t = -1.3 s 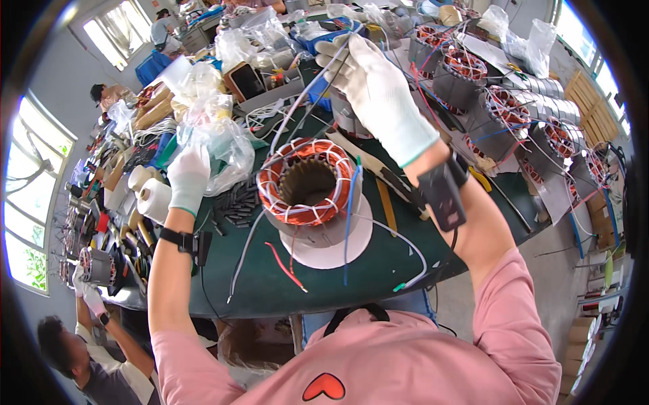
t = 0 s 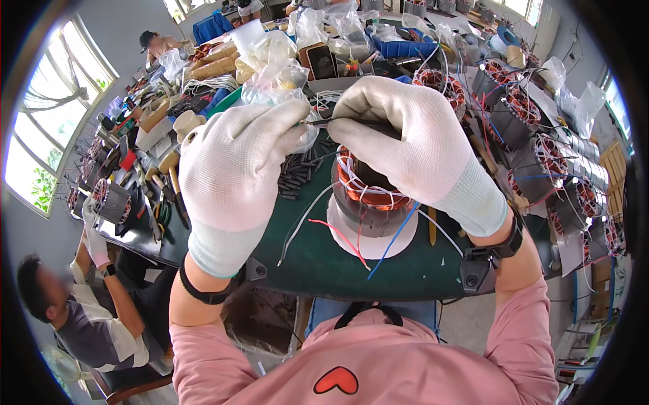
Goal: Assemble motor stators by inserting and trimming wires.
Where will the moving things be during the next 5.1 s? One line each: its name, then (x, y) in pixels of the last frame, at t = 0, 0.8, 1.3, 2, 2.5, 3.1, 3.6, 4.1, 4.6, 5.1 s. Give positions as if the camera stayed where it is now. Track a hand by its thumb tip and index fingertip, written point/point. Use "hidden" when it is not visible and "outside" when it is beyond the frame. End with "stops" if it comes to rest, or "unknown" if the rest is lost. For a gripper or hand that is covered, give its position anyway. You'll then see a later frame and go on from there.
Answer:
black lead wire: (324, 122) hidden hidden hidden (434, 138) (392, 156) (391, 161) (395, 165) (402, 173) (402, 173)
small green wire sleeve: hidden hidden hidden hidden hidden (367, 117) (373, 114) (373, 131) (377, 126) (382, 119)
left hand: (288, 143)/(296, 111) (282, 123)/(279, 124) (272, 145)/(270, 137) (279, 128)/(276, 124) (340, 135)/(346, 135) (354, 119)/(354, 112) (356, 116)/(363, 105) (359, 129)/(364, 120) (355, 123)/(359, 102) (246, 148)/(248, 143)
right hand: (342, 134)/(344, 127) (412, 229)/(408, 196) (569, 370)/(549, 365) (574, 369)/(550, 380) (413, 140)/(404, 135) (375, 128)/(370, 139) (372, 134)/(368, 140) (375, 140)/(372, 145) (428, 124)/(414, 112) (374, 291)/(363, 269)

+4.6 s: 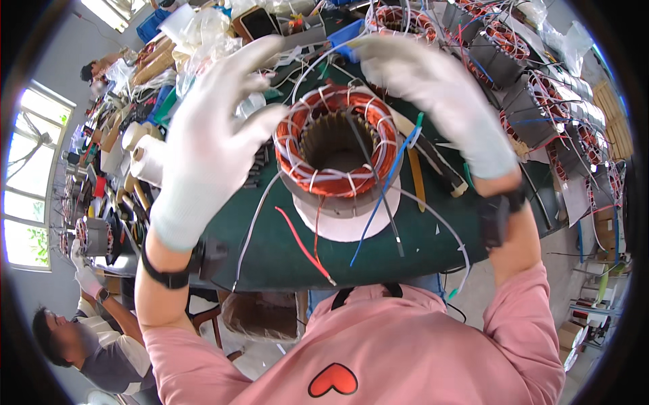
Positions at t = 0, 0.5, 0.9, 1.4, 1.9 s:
red lead wire: (302, 246) (297, 247) (271, 236) (339, 265) (314, 226)
small green wire sleeve: (313, 88) (315, 79) (316, 71) stops
left hand: (277, 95)/(278, 64) (182, 152)/(184, 145) (214, 149)/(216, 143) (238, 118)/(234, 112) (215, 107)/(215, 108)
right hand: (387, 71)/(367, 58) (356, 286)/(339, 263) (320, 256)/(293, 236) (354, 213)/(340, 234) (332, 226)/(313, 221)

